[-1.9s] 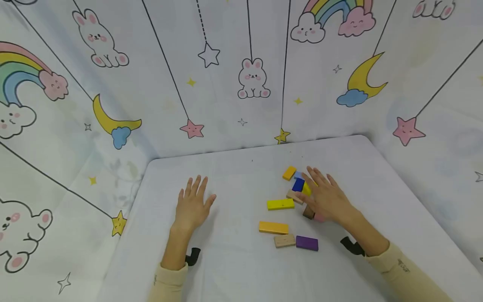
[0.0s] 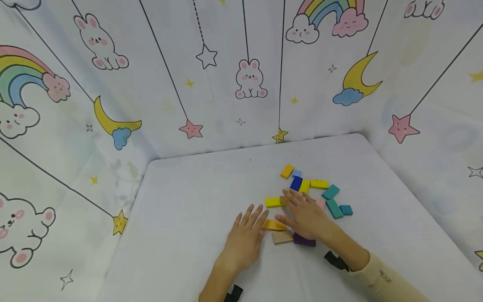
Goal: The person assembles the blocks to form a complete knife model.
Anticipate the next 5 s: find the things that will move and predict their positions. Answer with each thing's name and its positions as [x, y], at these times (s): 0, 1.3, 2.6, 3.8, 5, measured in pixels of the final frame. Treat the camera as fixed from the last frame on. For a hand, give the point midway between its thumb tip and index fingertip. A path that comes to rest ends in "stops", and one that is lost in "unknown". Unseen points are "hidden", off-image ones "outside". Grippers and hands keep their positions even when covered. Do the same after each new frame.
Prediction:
long orange block: [272, 225] [269, 224] [240, 207] [228, 195] [223, 185]
long yellow block: [278, 201] [276, 201] [271, 198] [261, 190] [249, 182]
left hand: [266, 223] [274, 240] [245, 223] [234, 208] [230, 195]
right hand: [281, 208] [282, 212] [276, 208] [265, 200] [252, 191]

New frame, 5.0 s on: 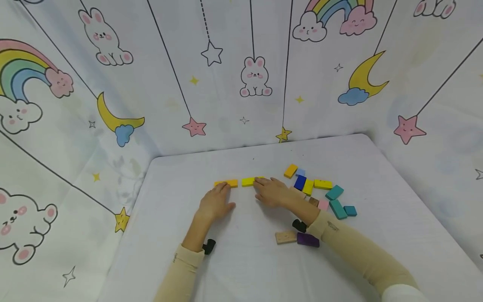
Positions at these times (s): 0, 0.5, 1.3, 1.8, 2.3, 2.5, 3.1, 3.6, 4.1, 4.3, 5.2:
short orange block: [291, 170] [291, 170] [291, 170] [291, 170] [291, 170] [291, 170] [291, 170] [290, 171] [288, 171] [288, 171] [278, 173]
left hand: [233, 195] [232, 193] [231, 191] [234, 190] [243, 191] [245, 191] stops
right hand: [256, 190] [250, 188] [248, 186] [250, 183] [271, 180] [283, 178] [299, 176] [296, 180] [291, 181] [288, 181] [277, 183]

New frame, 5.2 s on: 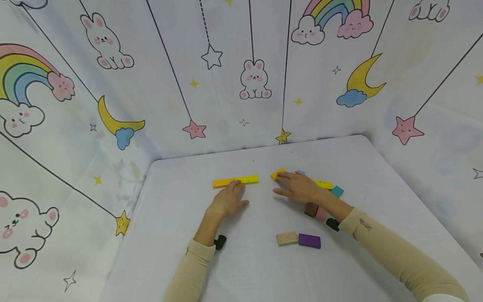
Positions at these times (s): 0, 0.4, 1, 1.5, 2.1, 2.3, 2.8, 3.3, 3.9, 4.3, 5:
short orange block: [278, 174] [274, 175] [268, 177] stops
right hand: [278, 185] [273, 185] [265, 187] [263, 187] [263, 187] [263, 187] [269, 186] [285, 188] [301, 190] [303, 193] [295, 191]

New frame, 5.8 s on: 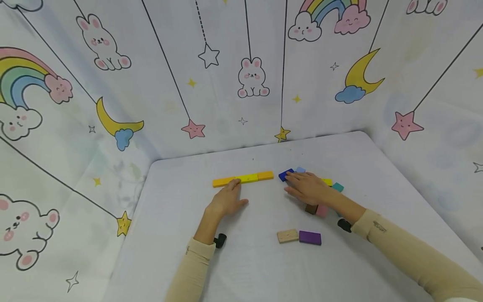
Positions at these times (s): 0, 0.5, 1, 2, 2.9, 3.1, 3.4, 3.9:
right hand: [288, 184] [284, 183] [279, 182] [277, 184] [277, 184] [277, 182] [282, 182] [293, 187]

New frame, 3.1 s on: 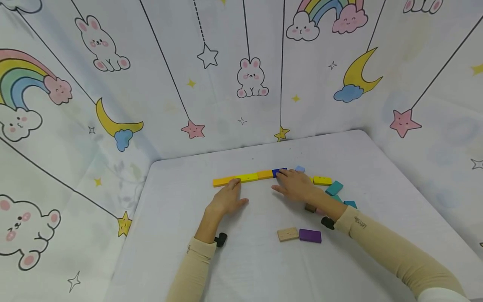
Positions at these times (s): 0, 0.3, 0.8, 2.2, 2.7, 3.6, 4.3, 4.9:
natural wood block: hidden hidden hidden [289, 186] [291, 184] [295, 179] [297, 175] [296, 172]
right hand: [277, 181] [282, 181] [292, 185] [285, 200] [285, 198] [292, 191] [293, 186] [293, 183]

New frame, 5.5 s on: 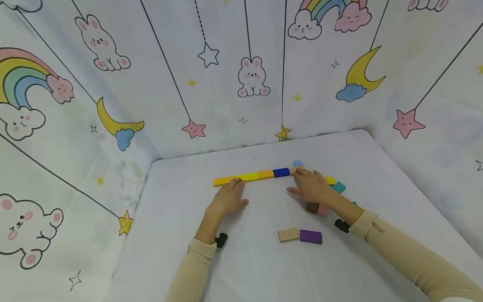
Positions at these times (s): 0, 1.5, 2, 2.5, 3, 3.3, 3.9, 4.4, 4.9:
dark brown block: [312, 206] [312, 206] [312, 206] [312, 203] [309, 203] [302, 202] [288, 199] [281, 198] [273, 196]
right hand: [293, 182] [305, 189] [313, 209] [317, 214] [314, 213] [309, 211] [296, 209] [289, 208] [280, 206]

